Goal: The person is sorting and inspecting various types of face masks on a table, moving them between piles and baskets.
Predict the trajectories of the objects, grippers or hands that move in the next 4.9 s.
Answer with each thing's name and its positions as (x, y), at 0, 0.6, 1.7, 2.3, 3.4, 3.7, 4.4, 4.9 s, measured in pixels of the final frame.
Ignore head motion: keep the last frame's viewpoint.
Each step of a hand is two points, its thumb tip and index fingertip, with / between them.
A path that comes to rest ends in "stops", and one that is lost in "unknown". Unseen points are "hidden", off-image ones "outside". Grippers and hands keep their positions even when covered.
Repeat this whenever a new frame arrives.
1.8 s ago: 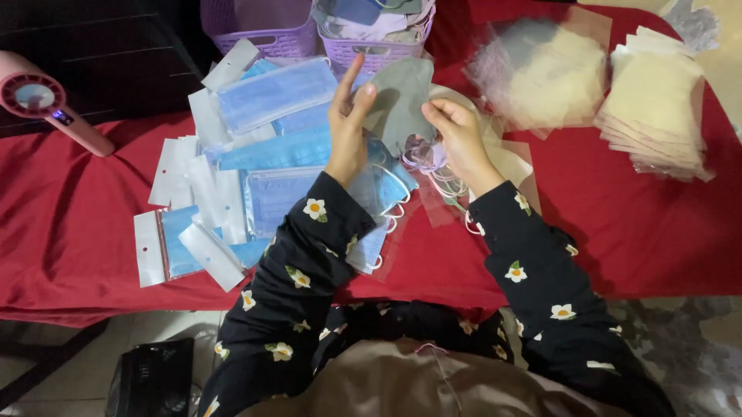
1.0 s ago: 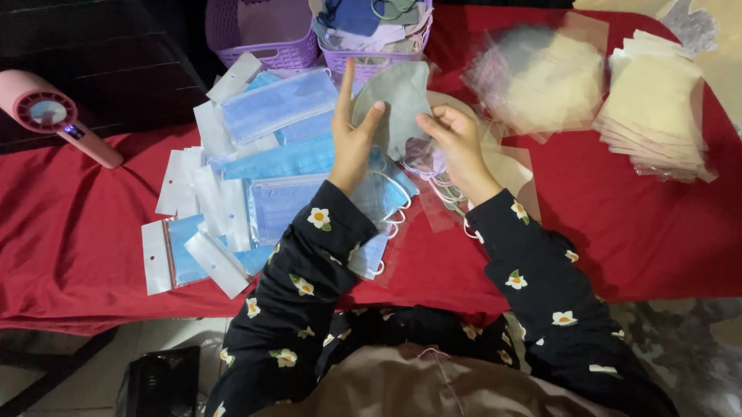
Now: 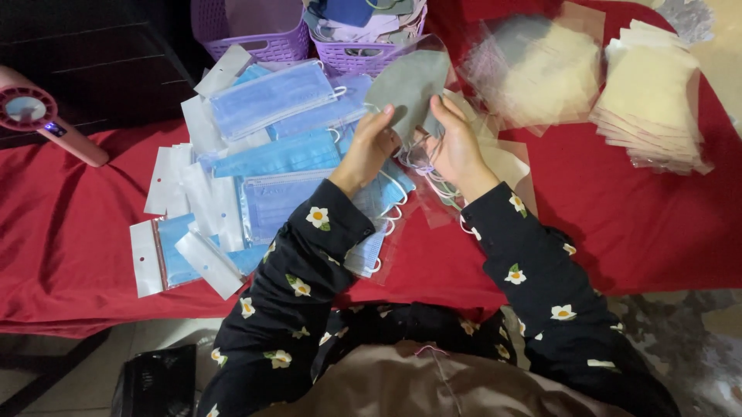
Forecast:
grey-green duckbill mask: (410, 87) (418, 90) (425, 84) (418, 89) (433, 101) stops
clear plastic sleeve: (413, 83) (420, 86) (430, 82) (421, 87) (433, 101) stops
left hand: (395, 104)/(392, 119) (427, 103)/(417, 103) (436, 128)/(429, 122) (428, 121)/(425, 116) (381, 81)/(362, 45) (398, 12)/(385, 23) (372, 25)/(362, 23) (382, 21)/(373, 16)
right hand: (430, 92)/(422, 90) (423, 105)/(437, 111) (433, 96)/(439, 92) (427, 107)/(426, 105) (451, 96)/(470, 63) (433, 115)/(439, 92) (425, 116)/(437, 88) (465, 89)/(471, 74)

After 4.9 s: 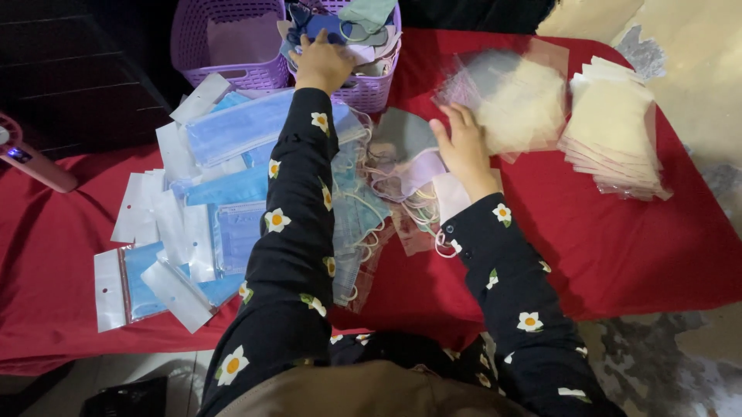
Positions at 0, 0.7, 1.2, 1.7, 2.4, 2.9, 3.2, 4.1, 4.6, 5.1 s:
dark blue duckbill mask: (322, 27) (326, 29) (313, 26) (344, 2) (406, 206) stops
clear plastic sleeve: hidden hidden hidden (504, 95) (494, 99) (418, 85) (399, 103) (391, 131) (393, 120) (383, 110)
left hand: (356, 53)/(348, 49) (351, 52)/(344, 46) (351, 52)/(332, 24) (333, 33)/(334, 7) (447, 206)/(451, 196) (404, 144)/(384, 109) (357, 117)/(365, 112) (379, 131)/(333, 92) (357, 119)/(312, 86) (367, 123)/(352, 96)
right hand: (435, 120)/(441, 105) (459, 127)/(480, 116) (458, 129)/(479, 116) (458, 127)/(480, 117) (469, 124)/(479, 122) (408, 123)/(417, 91) (412, 124)/(450, 78) (416, 116)/(425, 116) (400, 133)/(409, 102) (429, 115)/(424, 102)

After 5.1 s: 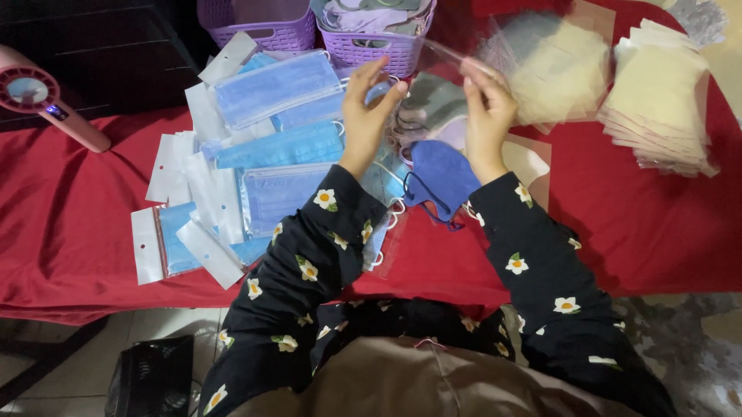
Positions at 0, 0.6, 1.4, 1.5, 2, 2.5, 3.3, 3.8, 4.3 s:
dark blue duckbill mask: (441, 175) (441, 175) (432, 116) (433, 108) (430, 110) (417, 119) (410, 95) (404, 86) (413, 85)
clear plastic sleeve: (420, 72) (391, 77) (385, 58) (385, 59) (403, 64) (407, 76) (406, 75) (403, 73) (413, 75)
left hand: (401, 86)/(386, 56) (396, 91)/(363, 54) (381, 76)/(342, 44) (381, 76)/(344, 44) (389, 79)/(357, 41) (401, 83)/(371, 43) (396, 81)/(367, 38) (384, 77)/(348, 39) (392, 80)/(375, 40)
right hand: (468, 78)/(463, 64) (428, 103)/(427, 87) (441, 99)/(445, 90) (448, 88)/(451, 85) (442, 88)/(440, 84) (428, 96)/(440, 82) (431, 94)/(420, 95) (432, 96)/(441, 95) (439, 89)/(435, 84)

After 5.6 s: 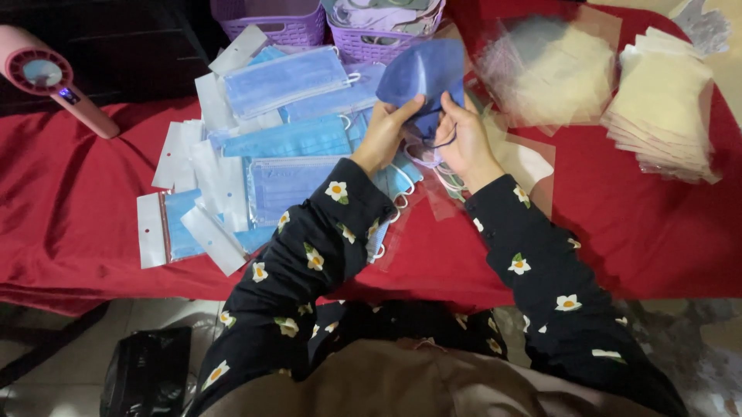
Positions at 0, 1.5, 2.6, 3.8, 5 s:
dark blue duckbill mask: (423, 79) (443, 68) (446, 67) (367, 42) (446, 93)
clear plastic sleeve: (424, 75) (444, 67) (445, 67) (378, 46) (451, 93)
left hand: (427, 93)/(427, 99) (445, 99)/(446, 100) (447, 126)/(446, 108) (344, 65)/(361, 81) outside
right hand: (442, 89)/(443, 81) (465, 70)/(439, 76) (463, 82)/(441, 82) (456, 84)/(452, 68) (430, 122)/(435, 99)

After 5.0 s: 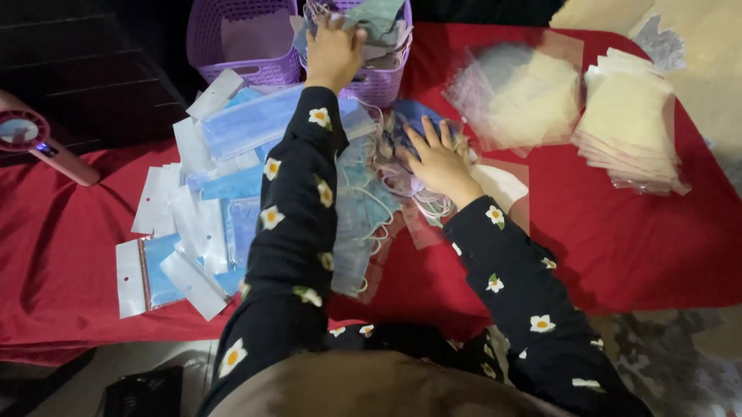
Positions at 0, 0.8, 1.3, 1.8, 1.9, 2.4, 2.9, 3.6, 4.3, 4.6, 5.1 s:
grey-green duckbill mask: (376, 19) (379, 135) (405, 209) (387, 201) (387, 201) (387, 201) (387, 201) (387, 201) (387, 201) (387, 201) (384, 193)
clear plastic sleeve: hidden (514, 92) (512, 99) (501, 93) (484, 90) (404, 135) (377, 144) (375, 135) (375, 122) (383, 115) (369, 122)
left hand: (362, 31)/(355, 28) (438, 157)/(417, 155) (426, 170)/(426, 181) (418, 163)/(427, 158) (413, 158)/(416, 138) (384, 128)/(381, 125) (362, 112)/(362, 135) (373, 117)/(367, 150) (343, 106)/(349, 123) (381, 122)/(372, 101) (358, 111)/(349, 106)
right hand: (402, 150)/(407, 127) (411, 161)/(410, 132) (497, 128)/(509, 113) (495, 107)/(514, 82) (476, 100)/(491, 73) (449, 114)/(435, 101) (391, 171)/(405, 97) (406, 131)/(406, 113) (408, 136)/(407, 118) (415, 122)/(420, 103) (401, 172)/(407, 160)

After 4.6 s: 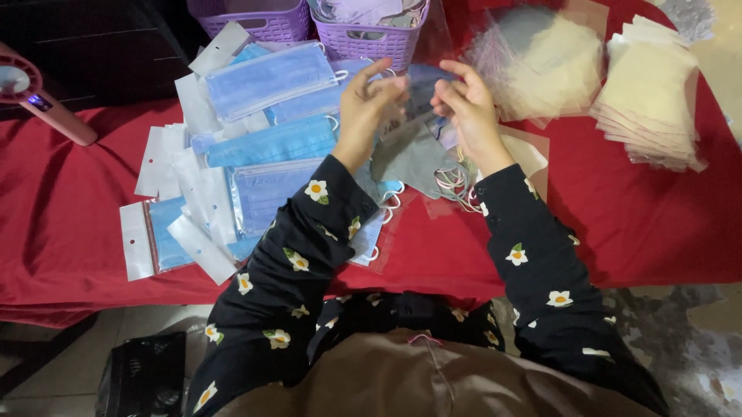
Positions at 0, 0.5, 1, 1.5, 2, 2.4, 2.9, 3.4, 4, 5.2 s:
grey-green duckbill mask: (412, 158) (413, 156) (423, 105) (421, 81) (414, 91) (411, 97) (399, 83) (404, 77) (403, 69) (425, 54)
clear plastic sleeve: (413, 72) (401, 77) (398, 70) (397, 73) (405, 70) (407, 65) (399, 65) (404, 65) (406, 62) (422, 55)
left hand: (402, 84)/(391, 61) (378, 70)/(367, 65) (374, 67)/(362, 62) (372, 67)/(358, 64) (386, 75)/(373, 59) (400, 81)/(393, 57) (387, 74)/(375, 48) (398, 82)/(386, 91) (387, 84)/(384, 79) (404, 85)/(414, 88)
right hand: (436, 85)/(442, 65) (416, 140)/(424, 128) (441, 89)/(452, 85) (444, 83)/(449, 77) (436, 85)/(457, 104) (430, 85)/(430, 103) (419, 97)/(417, 102) (425, 89)/(427, 96) (424, 91)/(425, 84) (430, 88)/(429, 70)

